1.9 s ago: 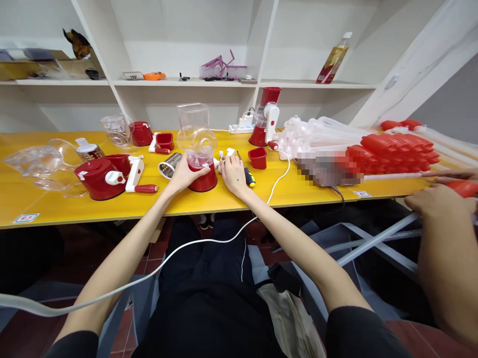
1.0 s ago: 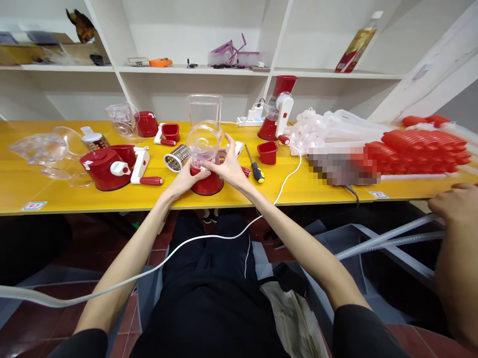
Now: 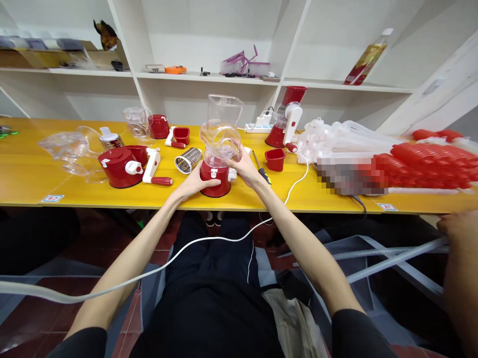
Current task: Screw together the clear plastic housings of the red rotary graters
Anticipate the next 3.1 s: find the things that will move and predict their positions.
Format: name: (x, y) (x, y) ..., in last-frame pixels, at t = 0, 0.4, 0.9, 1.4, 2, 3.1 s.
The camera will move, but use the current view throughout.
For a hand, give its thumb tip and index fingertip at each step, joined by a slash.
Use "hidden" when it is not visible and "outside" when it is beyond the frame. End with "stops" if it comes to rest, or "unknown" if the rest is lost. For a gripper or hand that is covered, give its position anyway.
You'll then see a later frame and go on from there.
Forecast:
clear plastic grater housing: (222, 130) (242, 119) (245, 129) (232, 158) (221, 161) (222, 162)
black and yellow screwdriver: (262, 173) (262, 173) (262, 173) (262, 173) (262, 173) (282, 167)
red grater base: (215, 180) (218, 167) (217, 159) (210, 155) stops
left hand: (221, 182)/(215, 161) (226, 172)/(214, 152) (226, 166)/(213, 148) (202, 172)/(201, 161) (235, 180)/(210, 147) (230, 179)/(209, 147)
right hand: (224, 153)/(228, 138) (235, 152)/(253, 125) (259, 151)/(265, 122) (235, 162)/(232, 133) (215, 170)/(215, 142) (276, 169)/(286, 164)

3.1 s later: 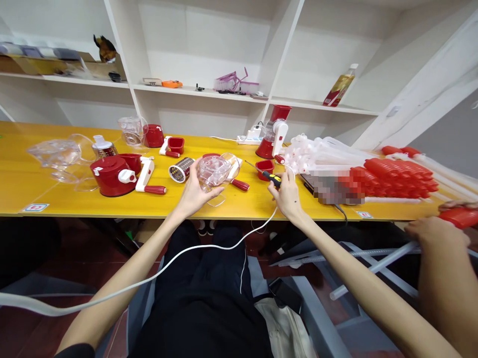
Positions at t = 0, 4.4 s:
black and yellow screwdriver: (272, 178) (238, 92)
left hand: (224, 189)/(204, 159) (212, 187)/(205, 171)
right hand: (267, 180)/(275, 175) (245, 17)/(273, 13)

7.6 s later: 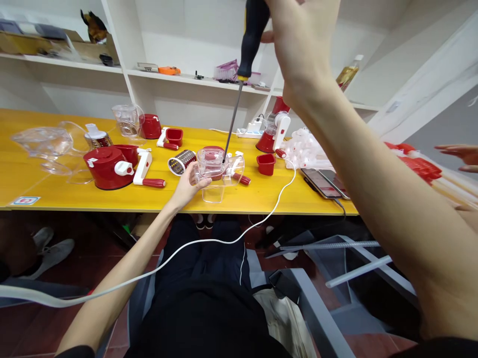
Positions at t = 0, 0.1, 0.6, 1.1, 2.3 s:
left hand: (214, 179)/(206, 165) (214, 179)/(206, 165) (213, 179)/(205, 165) (213, 179)/(204, 160) (244, 149)/(224, 151)

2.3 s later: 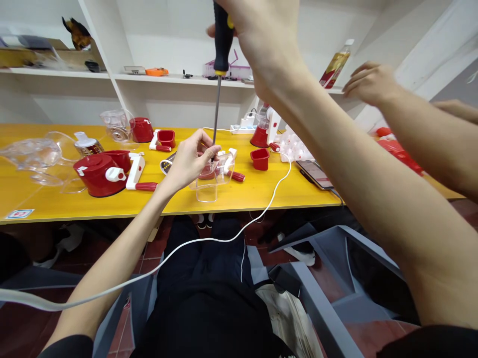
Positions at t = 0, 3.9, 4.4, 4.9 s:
left hand: (229, 147)/(211, 150) (210, 180)/(195, 164) stops

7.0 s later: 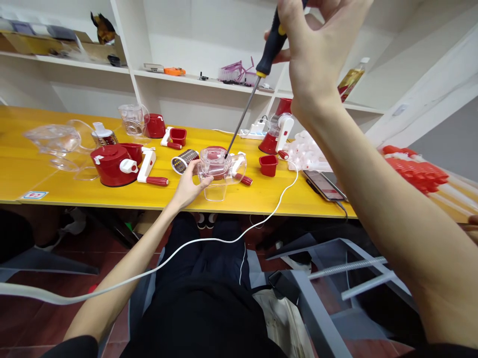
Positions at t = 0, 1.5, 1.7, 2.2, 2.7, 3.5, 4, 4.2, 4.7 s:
black and yellow screwdriver: (265, 65) (229, 69) (230, 71) (227, 74) (224, 73) (219, 71) (223, 71) (224, 71) (227, 71)
left hand: (215, 178)/(204, 164) (227, 176)/(211, 159) stops
right hand: outside (228, 9)/outside (224, 11)/outside (224, 6)/outside unknown

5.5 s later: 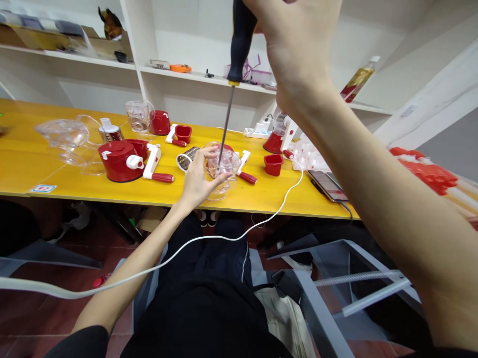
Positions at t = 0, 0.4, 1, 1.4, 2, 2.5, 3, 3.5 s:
right hand: outside outside outside outside outside outside/(257, 1) outside unknown

